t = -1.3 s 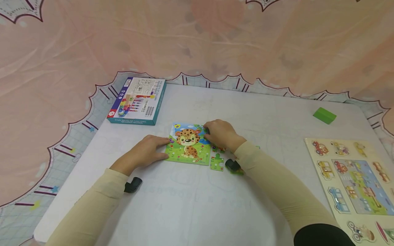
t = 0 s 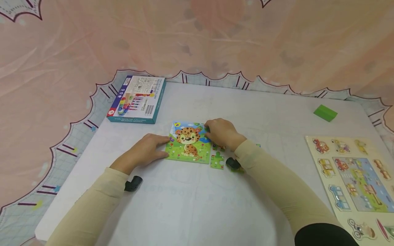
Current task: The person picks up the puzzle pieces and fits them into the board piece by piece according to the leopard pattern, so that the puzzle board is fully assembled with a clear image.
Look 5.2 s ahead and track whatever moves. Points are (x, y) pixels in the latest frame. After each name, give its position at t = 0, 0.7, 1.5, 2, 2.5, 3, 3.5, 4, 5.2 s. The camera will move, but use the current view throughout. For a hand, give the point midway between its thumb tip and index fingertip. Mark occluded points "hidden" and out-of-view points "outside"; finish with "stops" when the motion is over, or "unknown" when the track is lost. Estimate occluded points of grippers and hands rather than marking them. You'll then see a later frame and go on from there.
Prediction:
right hand: (200, 130) (202, 130) (215, 134) (220, 142) (220, 145) (219, 145) (219, 146) (218, 145) (215, 142)

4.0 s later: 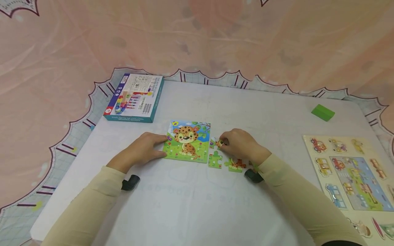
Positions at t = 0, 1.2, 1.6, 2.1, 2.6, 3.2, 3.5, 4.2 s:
puzzle piece with flowers and leopard cheek: (216, 143) (213, 140) (207, 141) (200, 141) (191, 140) (179, 140) (178, 140) (175, 138)
right hand: (216, 144) (213, 141) (207, 142) (199, 141) (190, 141) (181, 139) (180, 140) (176, 137)

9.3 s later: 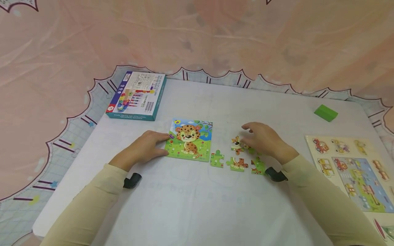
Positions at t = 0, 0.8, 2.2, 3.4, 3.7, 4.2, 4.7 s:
leopard face puzzle piece: (237, 144) (237, 143) (217, 137) (192, 139) (190, 139) stops
right hand: (237, 134) (236, 144) (215, 137) (194, 136) (190, 136) (189, 138) (190, 140)

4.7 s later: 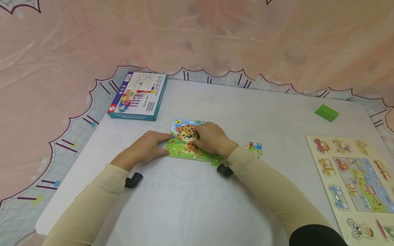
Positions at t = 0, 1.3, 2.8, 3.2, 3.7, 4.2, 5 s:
right hand: (190, 140) (186, 136) (186, 135) (186, 134) (186, 134) (186, 134) (210, 124)

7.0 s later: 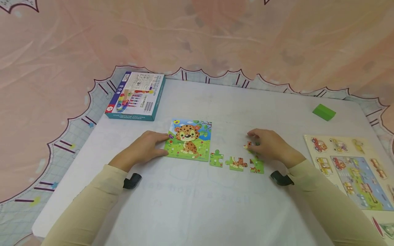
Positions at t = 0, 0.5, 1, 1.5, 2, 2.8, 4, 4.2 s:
blue and green puzzle piece with orange tab: (252, 147) (252, 144) (249, 140) (247, 138) (248, 138) (248, 139) (244, 137) (244, 137)

